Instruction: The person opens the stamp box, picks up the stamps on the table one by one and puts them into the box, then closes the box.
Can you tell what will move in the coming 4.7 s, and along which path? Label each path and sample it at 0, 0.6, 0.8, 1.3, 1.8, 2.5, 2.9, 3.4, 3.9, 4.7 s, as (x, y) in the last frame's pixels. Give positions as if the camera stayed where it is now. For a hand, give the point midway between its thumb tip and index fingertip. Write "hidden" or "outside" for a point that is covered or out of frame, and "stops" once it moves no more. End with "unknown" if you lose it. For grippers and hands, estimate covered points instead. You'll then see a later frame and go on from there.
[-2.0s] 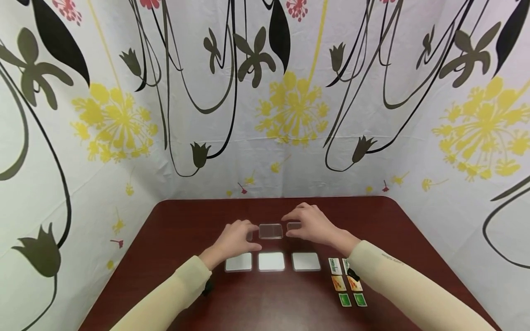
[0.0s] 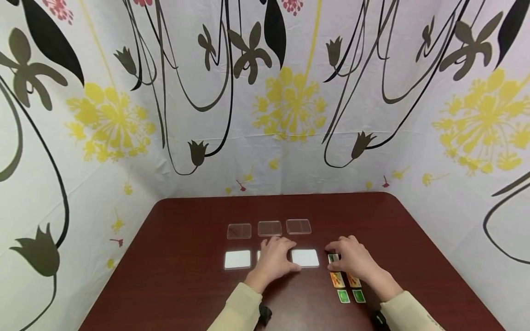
white stamp with dark green print: (334, 261) (334, 261) (333, 261) (331, 258) (319, 254) (312, 256) stops
right hand: (331, 260) (335, 265) (334, 264) (333, 255) (322, 251) (313, 254) (313, 255) (313, 255) (314, 249) (339, 249)

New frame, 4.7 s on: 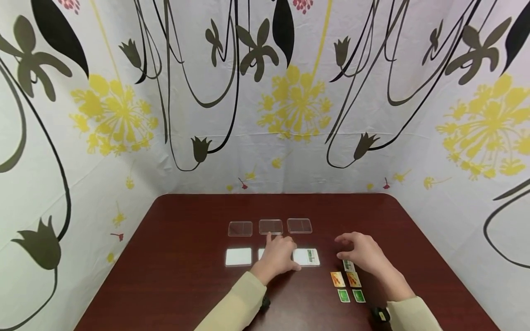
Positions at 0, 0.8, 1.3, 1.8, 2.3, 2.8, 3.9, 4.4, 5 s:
white stamp with dark green print: (349, 265) (347, 262) (347, 260) (347, 260) (345, 257) (340, 252) (306, 253) (300, 255) (300, 255)
right hand: (341, 249) (345, 259) (346, 262) (349, 262) (344, 255) (341, 247) (310, 249) (303, 251) (304, 251)

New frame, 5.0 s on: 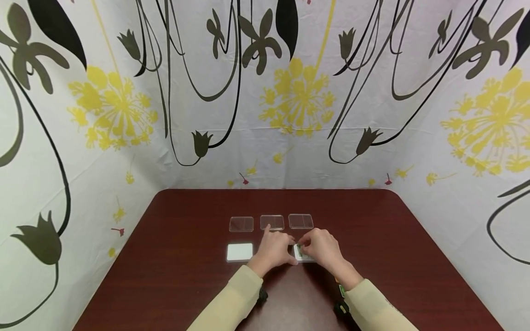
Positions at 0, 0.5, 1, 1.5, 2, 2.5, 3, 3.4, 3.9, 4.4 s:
orange stamp: (339, 275) (339, 275) (339, 275) (339, 275) (339, 275) (339, 275) (339, 273) (339, 273) (337, 266) (329, 260)
left hand: (302, 253) (302, 253) (303, 253) (297, 248) (277, 251) (270, 251) stops
right hand: (306, 248) (306, 248) (313, 241) (333, 245) (349, 255) (345, 263) (343, 268) (344, 271) (341, 264) (334, 258)

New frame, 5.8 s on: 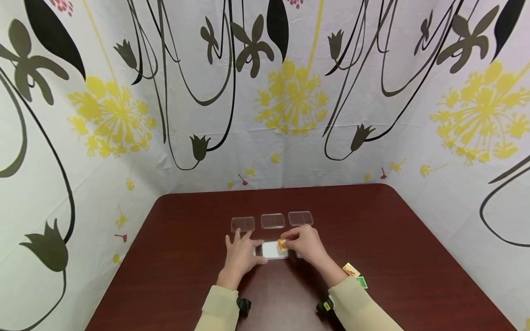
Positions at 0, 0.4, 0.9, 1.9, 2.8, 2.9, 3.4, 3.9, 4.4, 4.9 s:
orange stamp: (351, 270) (351, 270) (351, 270) (351, 270) (351, 270) (351, 270) (349, 268) (348, 267) (351, 264) (351, 255)
right hand: (287, 241) (285, 244) (285, 246) (291, 235) (353, 243) (355, 249) (351, 268) (351, 268) (351, 263) (352, 250)

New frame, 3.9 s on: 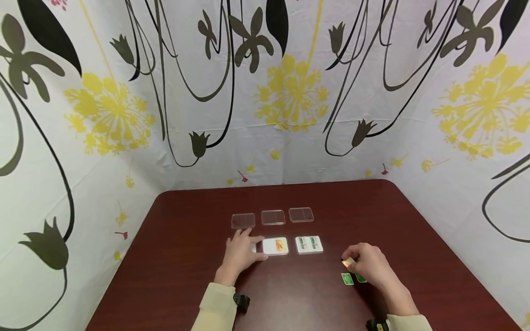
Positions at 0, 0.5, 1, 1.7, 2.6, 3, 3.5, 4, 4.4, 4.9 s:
orange stamp: (349, 264) (351, 261) (351, 252) (330, 242) (290, 235) (276, 239) (269, 245) stops
right hand: (351, 265) (351, 260) (353, 247) (334, 239) (294, 234) (280, 237) (273, 242) (273, 242) (274, 242) (282, 234)

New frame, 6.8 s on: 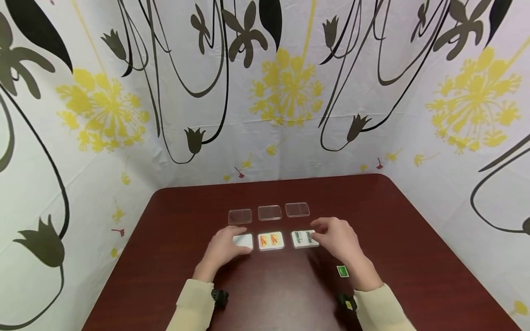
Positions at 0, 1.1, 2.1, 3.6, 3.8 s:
green stamp: (342, 271) (342, 271) (340, 269) (317, 247) (311, 244)
left hand: (253, 239) (236, 244) stops
right hand: (315, 231) (343, 266) (346, 269) (320, 248) (314, 244)

